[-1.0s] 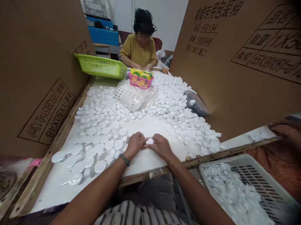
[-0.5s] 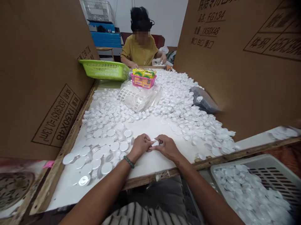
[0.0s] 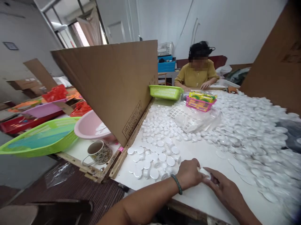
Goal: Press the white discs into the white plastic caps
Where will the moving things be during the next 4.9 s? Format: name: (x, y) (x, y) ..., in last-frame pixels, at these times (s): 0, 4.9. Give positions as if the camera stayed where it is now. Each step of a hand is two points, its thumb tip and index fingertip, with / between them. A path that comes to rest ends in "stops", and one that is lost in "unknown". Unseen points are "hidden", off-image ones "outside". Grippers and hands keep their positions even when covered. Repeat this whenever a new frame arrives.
translucent teal plastic scoop: (43, 137) (192, 160)
large bunch of white caps: (153, 160) (171, 158)
left hand: (209, 177)/(200, 168) (175, 178)/(166, 148)
right hand: (203, 178)/(205, 169) (221, 161)/(222, 164)

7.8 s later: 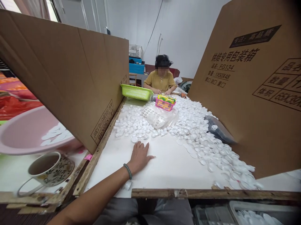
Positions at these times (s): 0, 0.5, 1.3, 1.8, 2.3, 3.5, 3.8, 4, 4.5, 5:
translucent teal plastic scoop: hidden hidden (180, 161) (171, 160) (173, 162) (173, 166) (173, 165) (175, 165) stops
small bunch of white caps: hidden (141, 146) (140, 146) (157, 155) (159, 158) (161, 161) (160, 160) (161, 159) (164, 157) (163, 156)
white plastic cap with disc: (128, 185) (128, 185) (128, 185) (128, 185) (128, 185) (128, 185) (128, 185) (127, 182) (131, 195) (130, 204)
left hand: (154, 156)/(149, 144) (144, 140)/(145, 133) (136, 153)/(135, 138) (156, 159)/(156, 145) (149, 150)/(150, 146) (148, 143)/(149, 139) (144, 163)/(139, 159) (128, 178)/(126, 175) (130, 201)/(127, 191) (128, 193)/(125, 194)

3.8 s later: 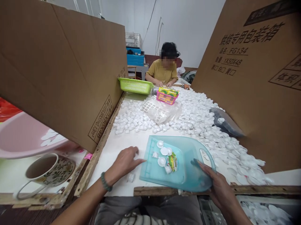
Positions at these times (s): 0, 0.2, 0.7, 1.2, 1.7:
white plastic cap with disc: (131, 178) (128, 184) (133, 197) (132, 207) hidden
left hand: (146, 161)/(141, 156) (131, 176)/(128, 173) (134, 199)/(130, 189) (131, 191)/(128, 192) (134, 184)/(130, 187)

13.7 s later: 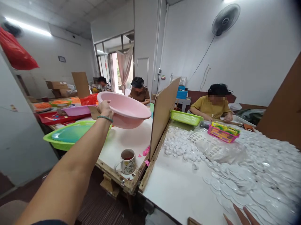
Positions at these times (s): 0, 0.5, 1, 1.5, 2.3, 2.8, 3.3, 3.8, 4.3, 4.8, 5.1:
pink plastic basin: (124, 110) (133, 120) (148, 135) stops
white plastic cap: hidden hidden hidden hidden (201, 186) (194, 181) (194, 182) (196, 184) (194, 191) (196, 189) (196, 191)
white disc: hidden hidden hidden hidden (218, 199) (198, 182) (196, 183) (197, 184) (195, 191) (196, 189) (196, 191)

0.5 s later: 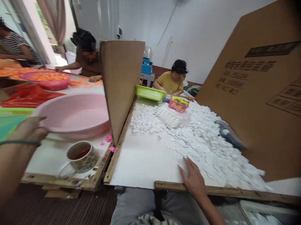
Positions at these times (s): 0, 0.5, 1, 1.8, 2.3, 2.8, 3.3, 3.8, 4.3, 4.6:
pink plastic basin: (76, 100) (104, 122) stops
white plastic cap: hidden hidden hidden (164, 152) (159, 151) (159, 152) (161, 153) (160, 159) stops
white disc: hidden hidden hidden (176, 159) (162, 151) (160, 151) (162, 152) (160, 159) stops
right hand: (182, 167)/(184, 158) (174, 151)/(165, 143) (161, 150)/(161, 151) (178, 159)/(175, 159) (164, 150)/(162, 153) (165, 152)/(162, 155) (164, 150)/(162, 154) (160, 159)/(157, 156) (159, 159)/(159, 152) (157, 161)/(159, 157)

